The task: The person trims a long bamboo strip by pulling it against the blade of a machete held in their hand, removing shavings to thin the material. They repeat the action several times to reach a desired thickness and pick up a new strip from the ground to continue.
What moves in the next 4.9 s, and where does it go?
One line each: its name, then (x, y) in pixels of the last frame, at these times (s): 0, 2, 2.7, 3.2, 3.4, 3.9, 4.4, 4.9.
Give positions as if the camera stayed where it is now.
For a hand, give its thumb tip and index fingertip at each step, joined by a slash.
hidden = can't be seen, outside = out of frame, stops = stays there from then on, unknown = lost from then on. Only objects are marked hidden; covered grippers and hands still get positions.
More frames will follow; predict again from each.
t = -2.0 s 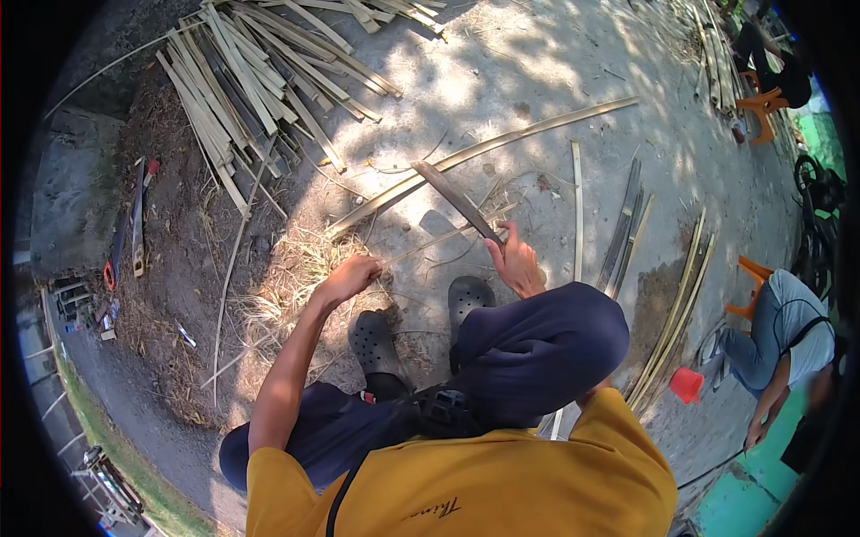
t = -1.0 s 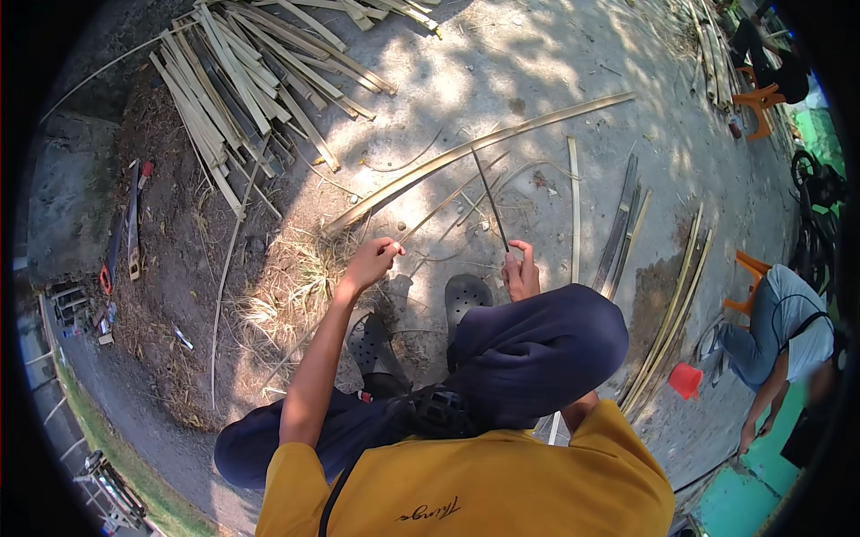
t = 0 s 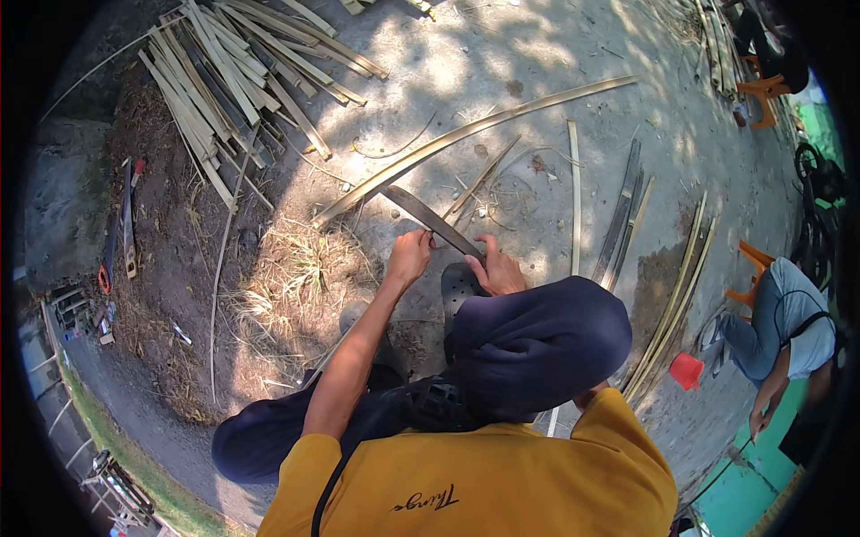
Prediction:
machete: (443, 230) (466, 199) (446, 204) (445, 200) (473, 199) (464, 202) (532, 179) (444, 215)
thin bamboo strip: (410, 255) (387, 263) (383, 248) (361, 246) (335, 252) (313, 266) (269, 277) (395, 247)
left hand: (429, 227)/(429, 241) (407, 248)/(404, 247) (389, 240)/(387, 242) (369, 237)/(365, 242) (341, 255)/(342, 251) (317, 268)/(320, 265) (291, 252)/(295, 267) (422, 219)/(424, 236)
right hand: (468, 253)/(481, 234) (482, 230)/(496, 213) (467, 232)/(481, 218) (470, 228)/(484, 216) (484, 224)/(499, 216) (479, 227)/(494, 220) (533, 214)/(546, 207) (473, 250)/(486, 226)

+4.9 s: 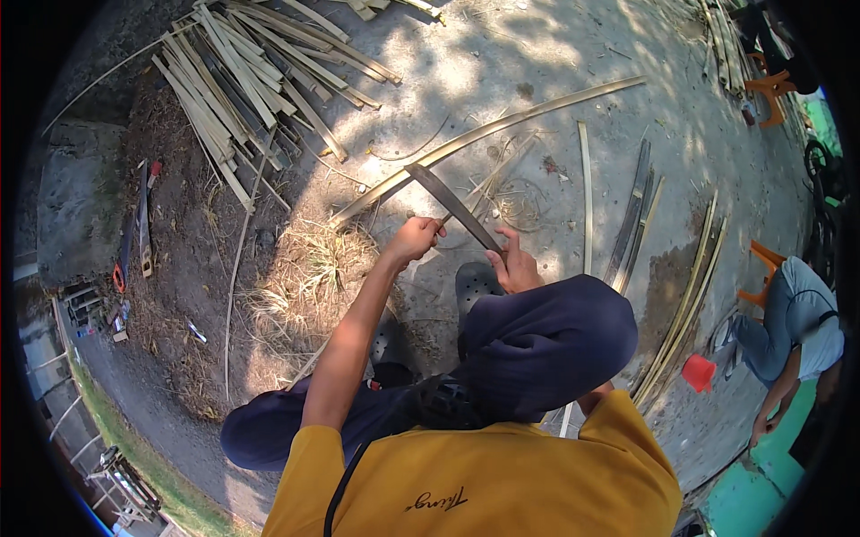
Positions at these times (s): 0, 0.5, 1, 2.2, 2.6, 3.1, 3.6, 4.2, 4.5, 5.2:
machete: (462, 213) (457, 219) (469, 211) (469, 201) (491, 188) (451, 203) (457, 196) (478, 195) (481, 195) (459, 198)
thin bamboo strip: (414, 244) (414, 248) (423, 246) (427, 234) (424, 230) (417, 233) (418, 237) (424, 242) (426, 238) (412, 239)
right hand: (490, 248)/(503, 225) (489, 246)/(501, 227) (495, 239)/(506, 221) (502, 232)/(510, 215) (512, 220)/(522, 208) (482, 235)/(493, 218) (492, 227)/(501, 213) stops

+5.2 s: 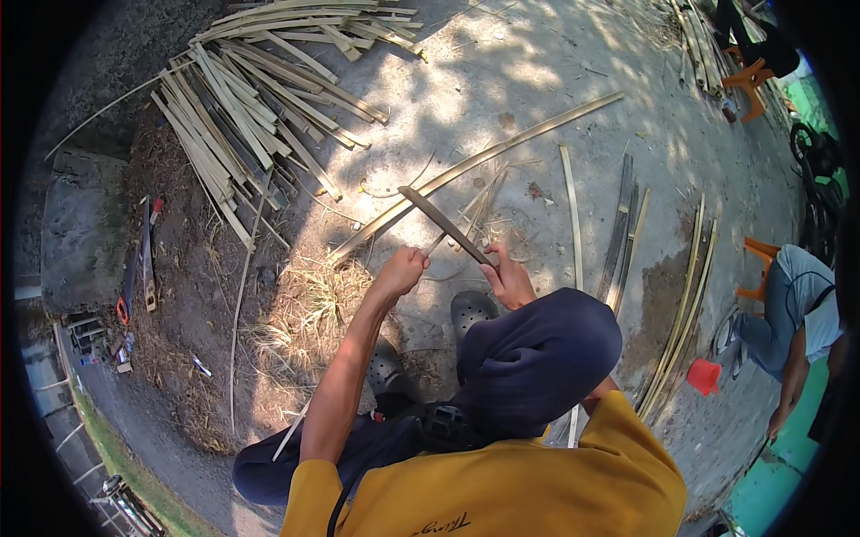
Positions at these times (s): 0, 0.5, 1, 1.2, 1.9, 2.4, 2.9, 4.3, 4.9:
machete: (451, 230) (518, 202) (521, 230) (483, 235) (466, 233) (466, 236) (475, 233) (519, 236) (503, 249)
thin bamboo strip: (408, 271) (377, 266) (309, 274) (309, 283) (301, 256) (292, 278) (305, 306) (269, 243) (300, 278)
left hand: (426, 247)/(424, 266) (404, 236)/(397, 254) (342, 252)/(332, 262) (344, 259)/(339, 264) (387, 227)/(382, 236) (384, 236)/(380, 244) (388, 253)/(386, 259) (284, 237)/(276, 250) (315, 273)/(306, 287)
right hand: (489, 258)/(495, 245) (527, 224)/(540, 220) (525, 260)/(535, 254) (501, 268)/(505, 258) (474, 255)/(476, 251) (479, 258)/(481, 254) (491, 262)/(494, 256) (524, 259)/(545, 248) (493, 221)/(495, 191)

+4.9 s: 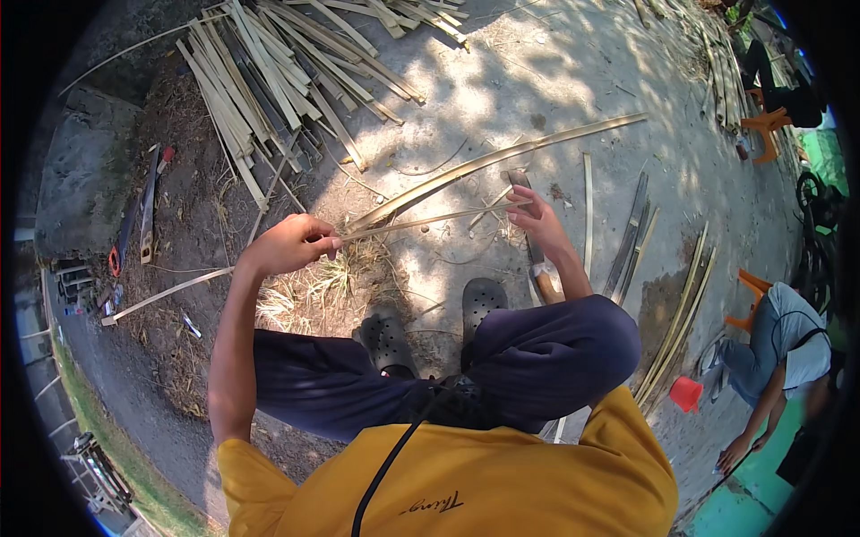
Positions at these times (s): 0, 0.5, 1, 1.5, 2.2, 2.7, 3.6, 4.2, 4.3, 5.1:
thin bamboo strip: (322, 243) (321, 248) (322, 250) (322, 229) (358, 235) (350, 235) (312, 228) (287, 259) (266, 263) (336, 323)
left hand: (340, 239)/(327, 252) (327, 246)/(315, 261) (327, 248)/(312, 265) (329, 225)/(321, 247) (364, 234)/(351, 252) (358, 234)/(345, 249) (323, 219)/(316, 235) (307, 238)/(300, 249) (293, 247)/(287, 255) (339, 308)/(337, 310)
right hand: (513, 213)/(518, 184) (500, 197)/(488, 194) (528, 188)/(523, 186) (523, 185)/(534, 159) (466, 196)/(456, 200) (479, 193)/(473, 199) (527, 173)/(528, 166) (557, 224)/(553, 206) (572, 215)/(568, 196) (303, 165)/(310, 150)

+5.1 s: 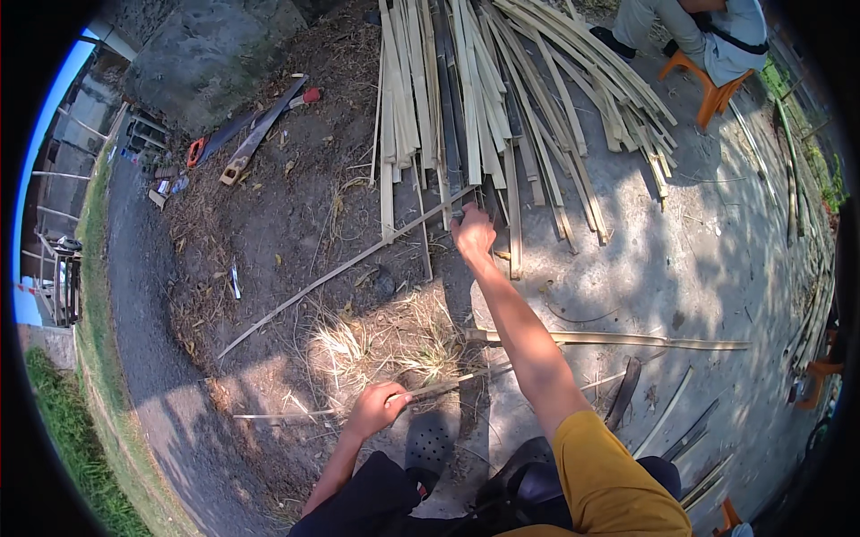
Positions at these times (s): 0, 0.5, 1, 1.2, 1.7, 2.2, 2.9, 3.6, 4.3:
thin bamboo strip: (392, 399) (394, 396) (399, 390) (389, 383) (392, 330) (428, 263) (477, 277) stops
wide pale bamboo strip: (469, 118) (446, 105) (457, 115) (468, 125) (551, 124) (602, 187) (690, 302) (670, 315) (530, 394)
long bamboo slat: (618, 338) (618, 338) (618, 338) (618, 338) (618, 338) (618, 338) (634, 352) (635, 314) (658, 347)
left hand: (408, 395)/(403, 392) (408, 392)/(404, 391) (406, 384)/(402, 383) (398, 380)/(393, 379) (404, 325)/(399, 322) (461, 260)/(458, 255) (501, 336)/(511, 327) (511, 253)/(506, 240) (549, 400)/(533, 383)
right hand: (449, 220)/(464, 208) (461, 212)/(474, 201) (491, 198)/(480, 206) (511, 227)/(499, 237) (619, 241)/(616, 247) (693, 377)/(685, 388) (653, 476)/(648, 479) (644, 474)/(628, 479) (636, 437)/(634, 433)

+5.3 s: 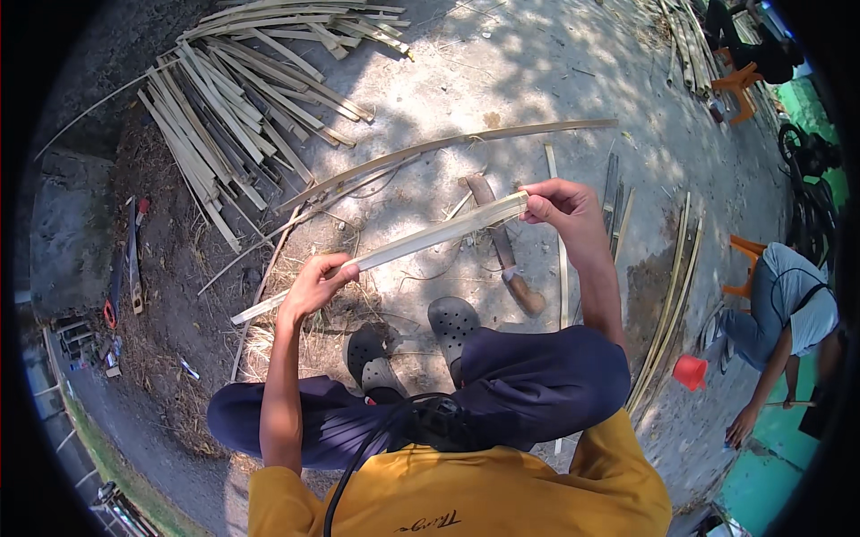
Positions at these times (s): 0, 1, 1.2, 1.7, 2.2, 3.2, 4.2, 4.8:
machete: (501, 244) (500, 237) (498, 236) (501, 229) (556, 149) hidden hidden hidden
wide pale bamboo strip: (383, 255) (258, 75) (262, 71) (270, 59) outside outside outside hidden
left hand: (359, 265)/(351, 275) outside outside (282, 0)/outside unknown
right hand: (530, 195)/(521, 186) (510, 284)/(526, 258) (507, 283)/(522, 256) (511, 271)/(528, 259) (567, 199)/(569, 195) unknown

